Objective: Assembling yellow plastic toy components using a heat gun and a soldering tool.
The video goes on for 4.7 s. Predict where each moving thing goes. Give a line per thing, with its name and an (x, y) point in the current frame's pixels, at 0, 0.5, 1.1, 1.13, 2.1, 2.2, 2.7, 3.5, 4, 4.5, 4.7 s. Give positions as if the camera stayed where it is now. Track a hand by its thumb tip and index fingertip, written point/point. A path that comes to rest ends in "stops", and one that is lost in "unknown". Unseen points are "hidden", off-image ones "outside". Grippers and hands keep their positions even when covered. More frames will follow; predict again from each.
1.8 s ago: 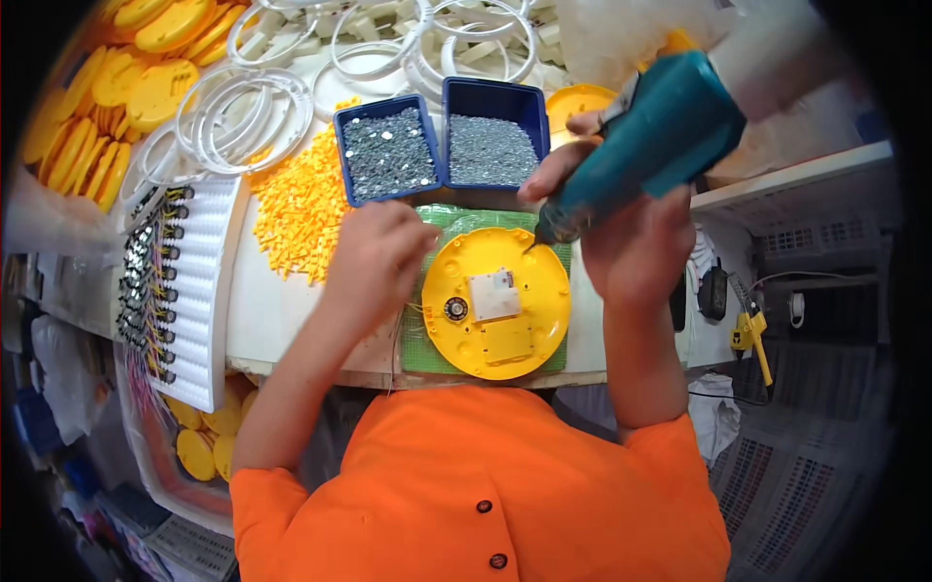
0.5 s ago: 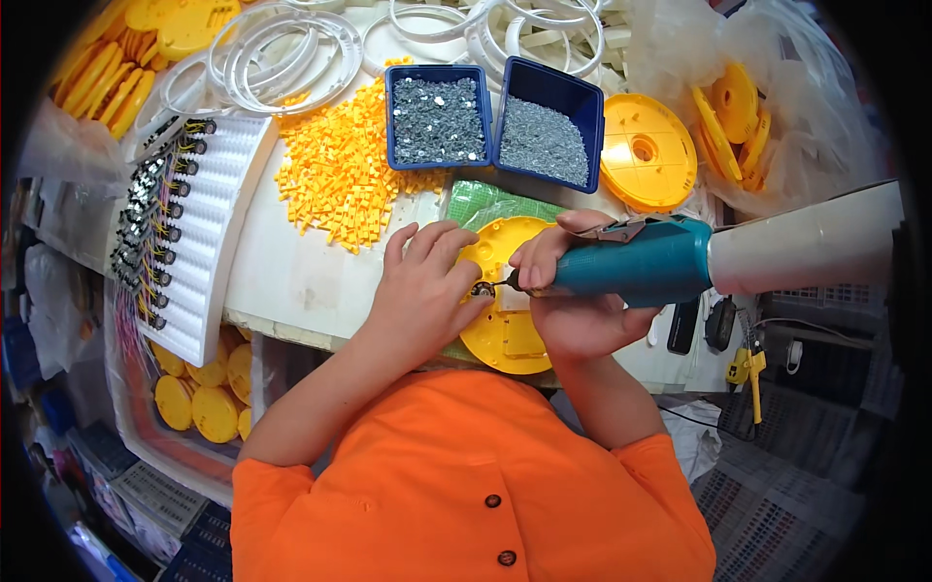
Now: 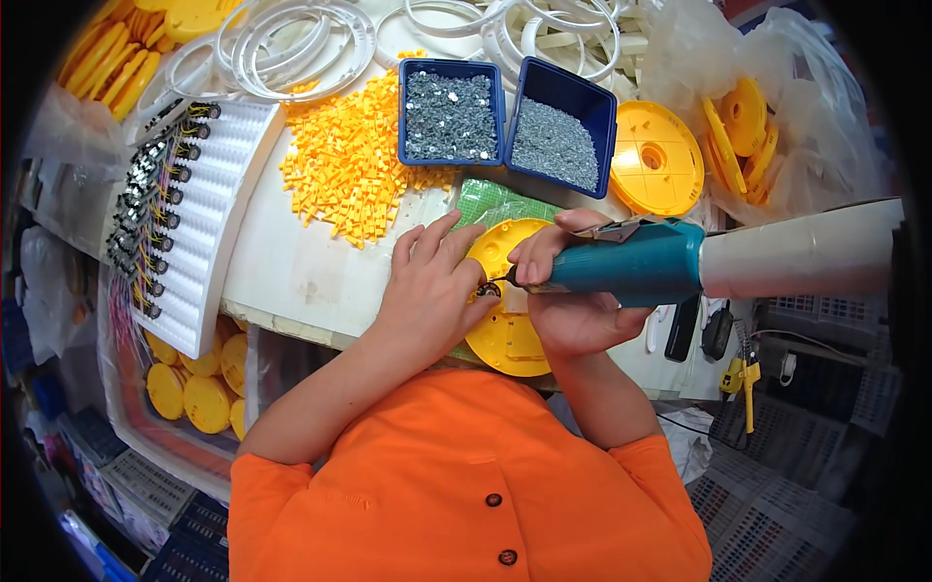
teal electric screwdriver: (619, 263) (633, 265) (621, 266) (618, 269) (663, 294) (663, 290) (657, 296) (645, 308) (629, 300) (616, 314) (598, 325)
yellow round toy base with white gearbox: (517, 297) (517, 297) (513, 298) (513, 298) (537, 301) (537, 301) (526, 301) (524, 299) (524, 297) (526, 295) (526, 289)
left hand: (484, 302)/(475, 282) (488, 304)/(471, 282) (491, 303)/(474, 279) (491, 302)/(475, 278) (432, 123)/(427, 117) (443, 136)/(436, 129) (489, 306)/(487, 294) (477, 351)/(488, 289) stops
right hand: (667, 306)/(562, 209) (678, 305)/(572, 203) (668, 303)/(562, 212) (665, 305)/(559, 216) (705, 329)/(599, 230) (704, 328)/(599, 228) (702, 336)/(583, 233) (692, 350)/(589, 251) (678, 342)/(575, 242) (657, 339)/(557, 262) (618, 336)/(526, 289)

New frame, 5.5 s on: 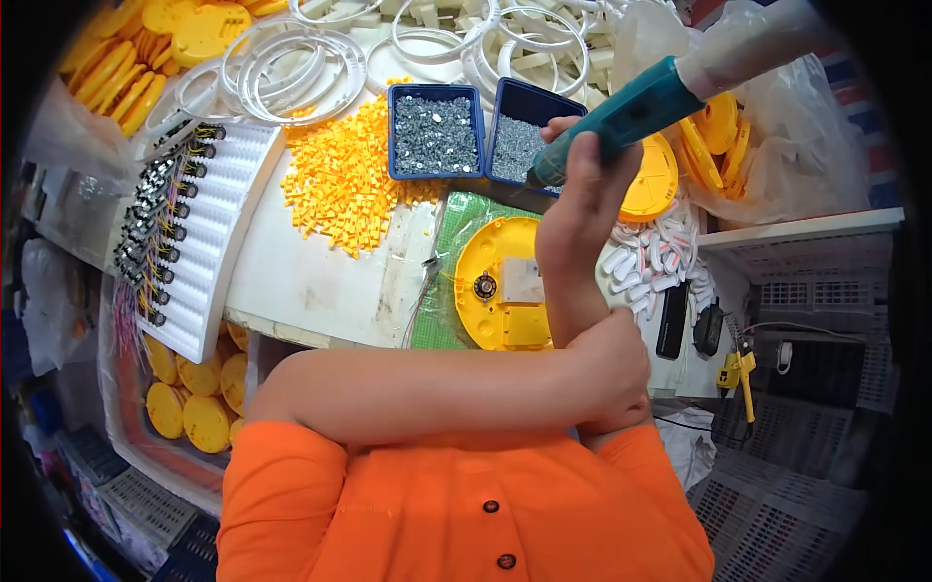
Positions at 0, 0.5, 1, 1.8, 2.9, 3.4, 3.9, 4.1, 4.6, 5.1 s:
teal electric screwdriver: (619, 121) (712, 159) (611, 147) stops
yellow soldering gun: (744, 368) (744, 368) (744, 368) (744, 368) (751, 394) (701, 363) (643, 361) (630, 376) (582, 380) (579, 379)
small green circuit board with wires: (431, 262) (431, 262) (431, 262) (431, 262) (431, 262) (431, 262) (431, 262) (467, 306) (465, 301) hidden
left hand: (615, 388)/(625, 370) (421, 291)/(415, 268) (527, 376)/(551, 363) (403, 279)/(421, 266) (384, 278)/(408, 261) (413, 301)/(426, 293) (418, 307)/(431, 299) (413, 304)/(428, 297) (395, 296)/(397, 286) (486, 324)/(489, 316)
right hand: (598, 141)/(595, 114) (627, 222)/(645, 177) (477, 264)/(470, 235) (527, 271)/(526, 252) (751, 394)/(749, 395) (706, 375)/(712, 355) (632, 377)/(644, 345) (609, 401)/(629, 364) (558, 409)/(584, 379) (558, 407)/(586, 382)

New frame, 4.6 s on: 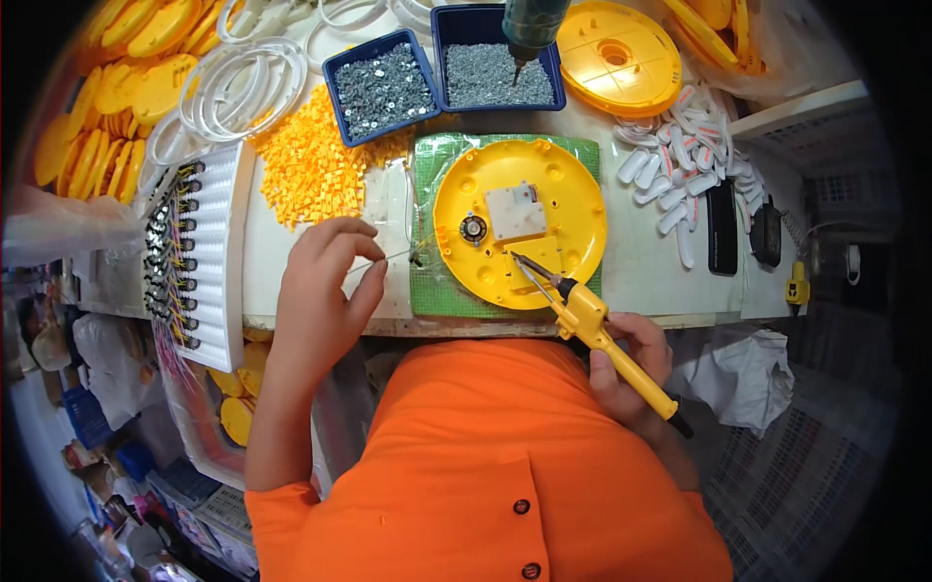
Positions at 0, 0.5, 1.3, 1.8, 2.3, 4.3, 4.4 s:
yellow soldering gun: (590, 323) (577, 321) (545, 322) (550, 324) (565, 319) (663, 317) (663, 318)
small green circuit board with wires: (418, 256) hidden hidden hidden hidden (429, 273) (422, 269)
left hand: (376, 266)/(371, 256) (482, 272)/(480, 263) (482, 265)/(478, 260) (484, 264)/(478, 262) (482, 265)/(478, 260) (514, 326)/(526, 317) (511, 321)/(523, 312)
right hand: (591, 355)/(614, 316) (591, 353)/(618, 319) (579, 359)/(599, 319) (583, 356)/(602, 328) (592, 364)/(617, 321) (639, 353)/(667, 318) (639, 352)/(667, 316)

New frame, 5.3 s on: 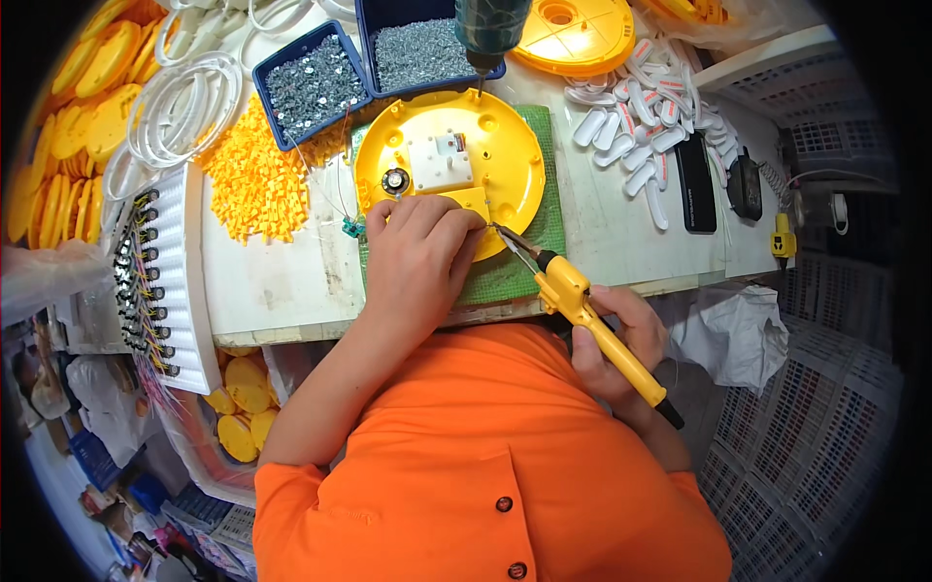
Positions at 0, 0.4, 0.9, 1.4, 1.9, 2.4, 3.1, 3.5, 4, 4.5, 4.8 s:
yellow round toy base with white gearbox: (449, 175) (449, 175) (449, 175) (449, 175) (449, 175) (447, 178) (457, 210) (455, 241) stops
yellow soldering gun: (572, 298) (570, 297) (570, 297) (566, 298) (598, 278) (602, 174) (561, 169) (589, 206) (615, 239) (585, 250) (584, 249)
small green circuit board with wires: (351, 227) (352, 228) (354, 229) (354, 229) (354, 229) (356, 230) (359, 232) (350, 270) hidden hidden hidden
right hand: (578, 332)/(599, 289) (577, 332)/(598, 299) (577, 332)/(599, 294) (574, 334)/(593, 301) (596, 319)/(629, 270) (577, 225)/(595, 171) (550, 217)/(547, 173) (566, 253)/(577, 210) (643, 259)/(627, 218) (613, 269)/(592, 237) (614, 268)/(592, 234)

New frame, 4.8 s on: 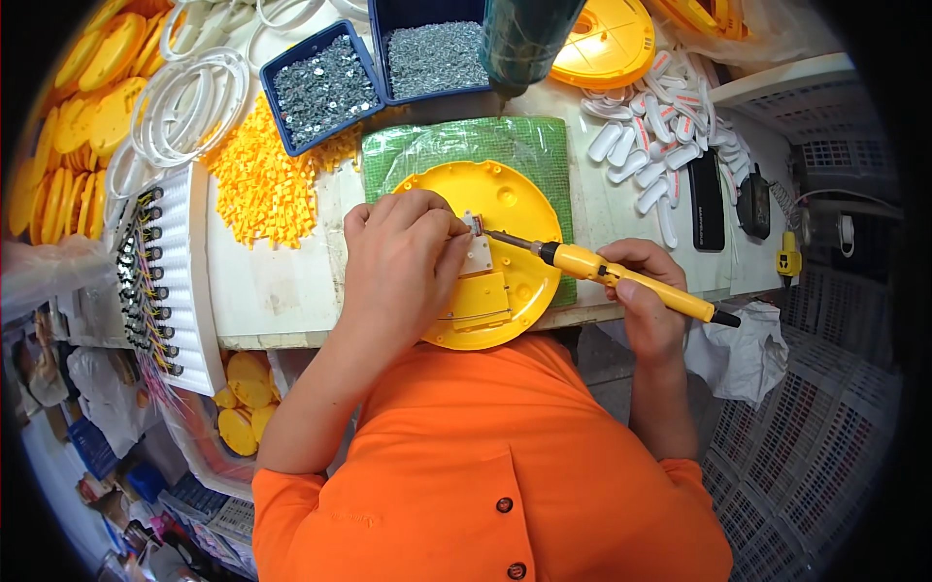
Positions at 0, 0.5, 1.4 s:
yellow soldering gun: (594, 268) (590, 265) (611, 259)
right hand: (623, 289)/(603, 253) (621, 286)/(599, 251) (640, 276)/(619, 241)

